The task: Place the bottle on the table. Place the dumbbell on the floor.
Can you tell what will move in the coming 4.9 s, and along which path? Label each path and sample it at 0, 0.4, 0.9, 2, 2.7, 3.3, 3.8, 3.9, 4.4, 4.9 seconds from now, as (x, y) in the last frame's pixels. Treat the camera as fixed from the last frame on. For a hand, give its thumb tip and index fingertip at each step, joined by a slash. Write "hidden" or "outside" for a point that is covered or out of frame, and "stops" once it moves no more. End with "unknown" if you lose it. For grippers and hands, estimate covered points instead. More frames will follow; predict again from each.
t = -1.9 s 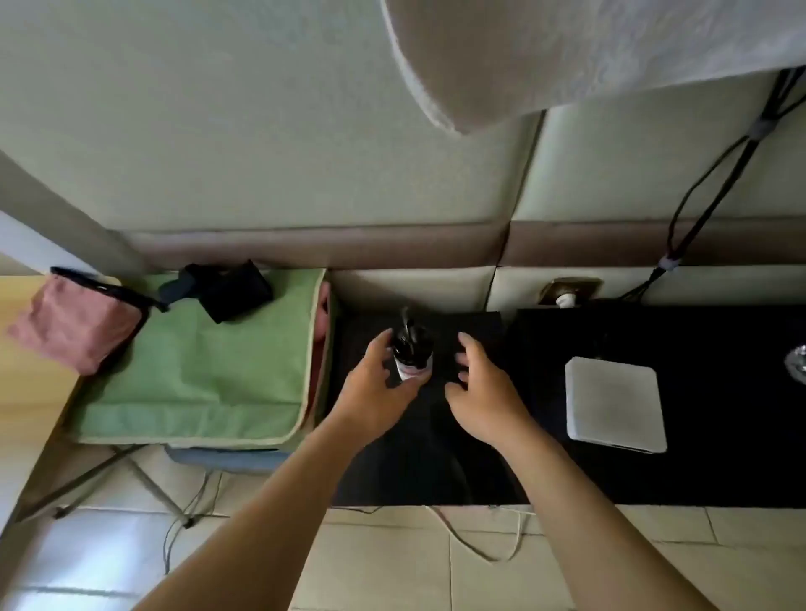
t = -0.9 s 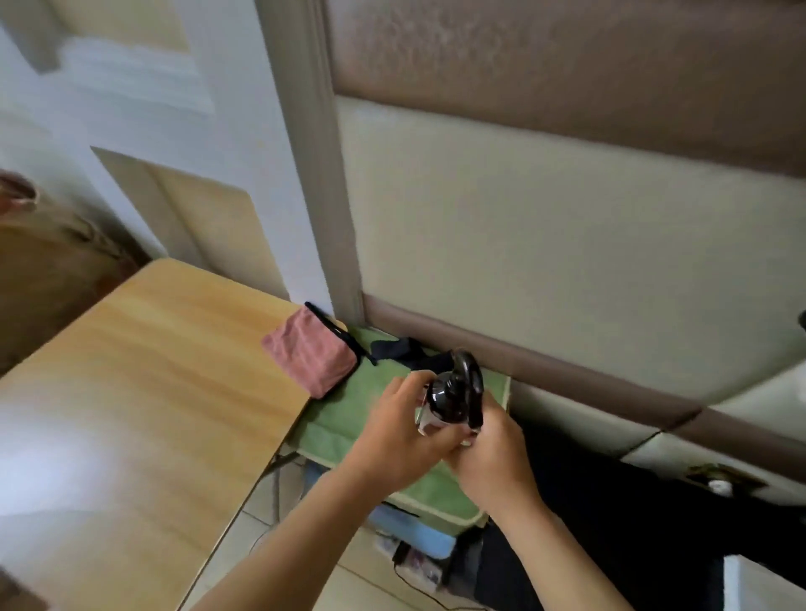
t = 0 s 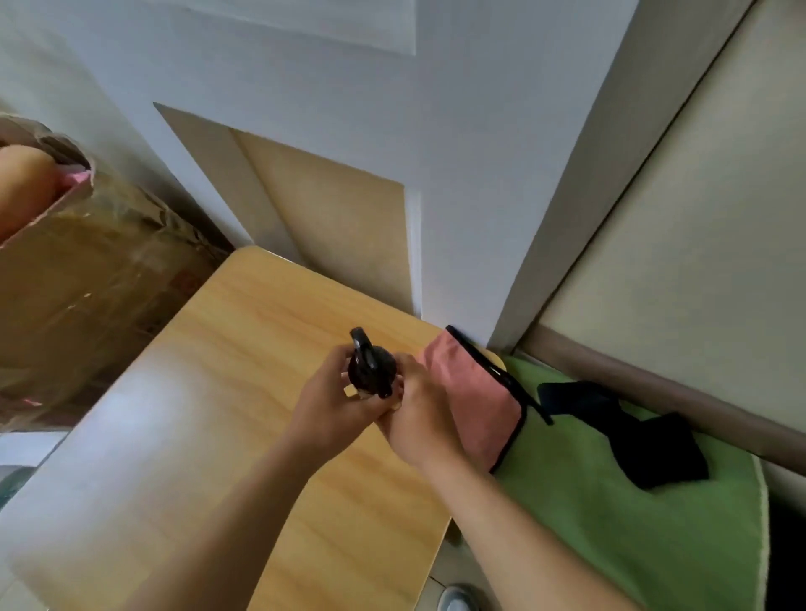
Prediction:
dark spray bottle: (371, 374) (353, 359) (358, 355) stops
left hand: (401, 394)/(378, 358) (372, 362)/(356, 342) (342, 385)/(323, 351) unknown
right hand: (369, 398)/(374, 366) (348, 369)/(353, 353) (379, 371)/(409, 331) unknown

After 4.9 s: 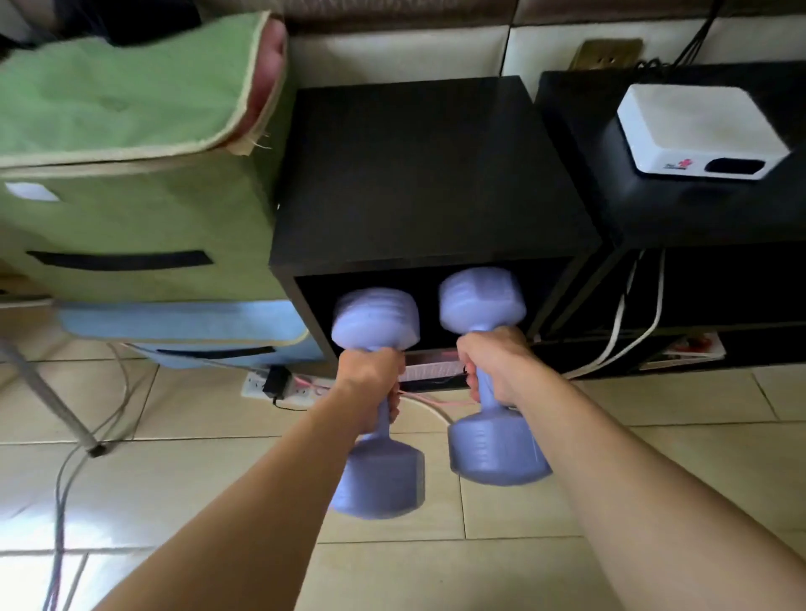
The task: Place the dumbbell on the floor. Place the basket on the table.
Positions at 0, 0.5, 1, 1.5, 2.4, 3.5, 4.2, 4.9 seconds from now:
purple dumbbell: (377, 406) outside outside outside (121, 468) (135, 439) stops
purple dumbbell: (489, 378) (473, 594) (122, 585) (111, 492) (194, 443) (191, 429) stops
left hand: (397, 372)/(397, 374) (267, 601)/(254, 610) outside (0, 541)/outside (140, 442)/(131, 444) (155, 366)/(152, 371) (402, 393)/(406, 387) (384, 364)/(387, 368)
right hand: (468, 363)/(466, 357) (435, 570)/(438, 574) (98, 567)/(102, 569) (100, 477)/(91, 485) (179, 425)/(191, 421) (167, 368)/(187, 383) (445, 387)/(451, 393) (459, 375)/(456, 389)

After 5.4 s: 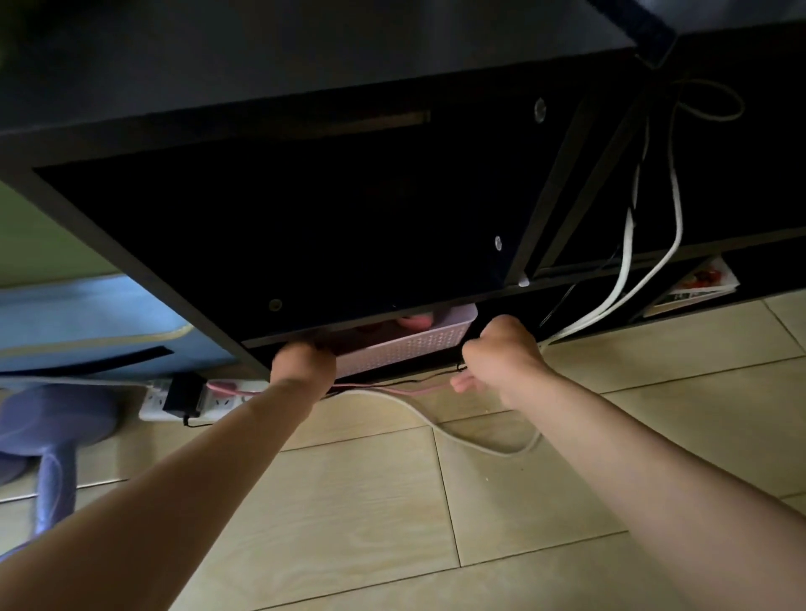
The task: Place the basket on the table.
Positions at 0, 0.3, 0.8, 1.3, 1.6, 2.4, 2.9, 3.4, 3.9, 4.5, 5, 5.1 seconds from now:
pink plastic basket with lint roller: (401, 343) (406, 344) (392, 363) (384, 385) (394, 392) (276, 510) outside outside outside outside outside outside
left hand: (314, 352)/(322, 359) (325, 360)/(338, 357) (358, 371)/(346, 375) (295, 428)/(310, 418) (283, 457)/(302, 435) outside/(133, 598) outside outside unknown
right hand: (481, 349)/(470, 350) (474, 326)/(457, 327) (472, 313)/(474, 323) (499, 395)/(487, 397) (507, 381)/(500, 385) (386, 508)/(379, 508) outside outside outside unknown

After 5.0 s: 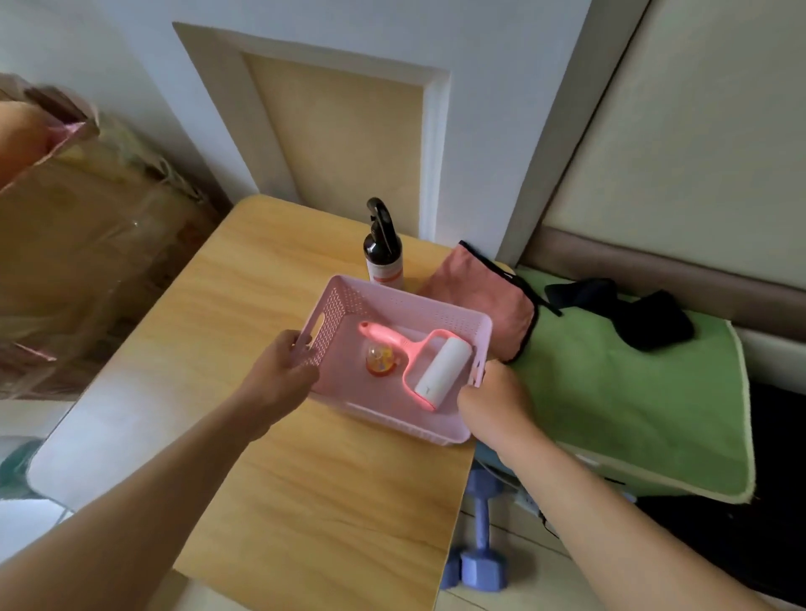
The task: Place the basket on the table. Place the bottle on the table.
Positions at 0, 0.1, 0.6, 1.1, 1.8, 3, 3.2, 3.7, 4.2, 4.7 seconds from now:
left hand: (314, 374)/(313, 348) (313, 375)/(314, 346) (333, 314)/(303, 290) outside outside outside outside outside outside unknown
right hand: (473, 394)/(468, 382) (469, 395)/(466, 380) (557, 420)/(563, 413) outside outside outside outside outside outside unknown

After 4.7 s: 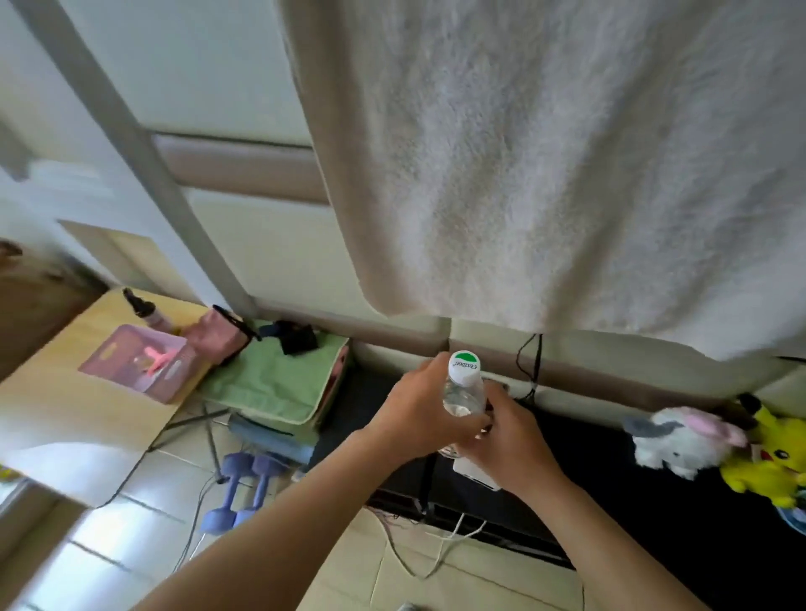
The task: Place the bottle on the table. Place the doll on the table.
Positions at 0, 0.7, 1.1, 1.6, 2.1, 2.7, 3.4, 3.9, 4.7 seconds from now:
clear water bottle with green label: (462, 397) (111, 412) (33, 389) (29, 321) (56, 266) (120, 301) stops
left hand: (487, 421)/(469, 386) (94, 429)/(76, 405) (8, 397)/(11, 361) (42, 324)/(26, 305) (66, 268)/(55, 259) (124, 305)/(120, 294) (83, 304)/(75, 296) (169, 350)/(168, 342) (609, 540)/(625, 516)
right hand: (449, 434)/(457, 402) (88, 455)/(101, 423) (13, 419)/(29, 392) (63, 349)/(68, 325) (120, 328)/(112, 311) (148, 343)/(149, 333) (126, 312)/(138, 303) (213, 372)/(240, 357) outside

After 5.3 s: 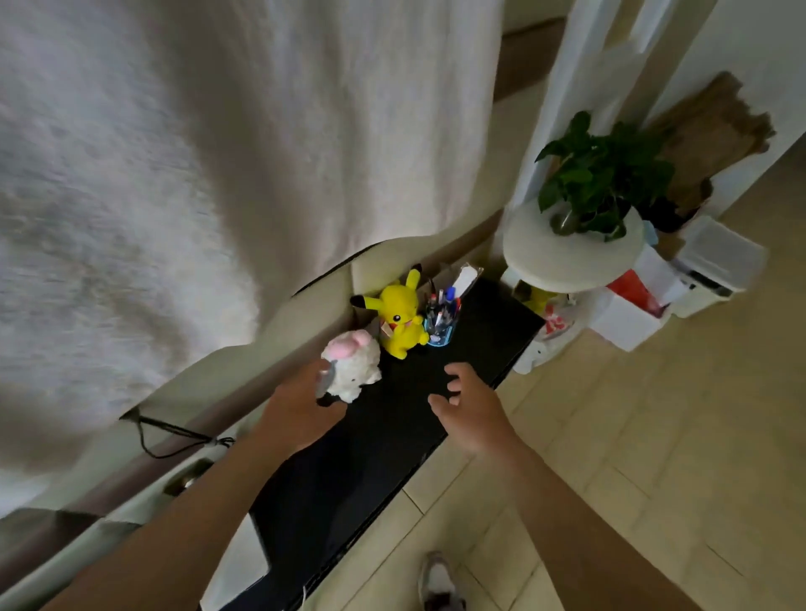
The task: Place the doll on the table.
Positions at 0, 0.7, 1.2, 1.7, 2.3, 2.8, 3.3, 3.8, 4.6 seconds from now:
white plush doll with pink bow: (350, 364) (361, 354) (358, 357) (342, 386) (194, 581) outside hidden hidden hidden
yellow Pikachu plush: (399, 316) (394, 309) (389, 312) (387, 331) (303, 433) outside hidden hidden hidden
left hand: (350, 404)/(331, 369) (366, 361)/(355, 324) (359, 358)/(352, 333) (334, 379)/(327, 353) (170, 583)/(170, 512) outside unknown
right hand: (431, 394)/(444, 365) (380, 320)/(396, 280) (376, 322)/(390, 291) (373, 340)/(393, 304) (278, 467)/(302, 383) outside unknown

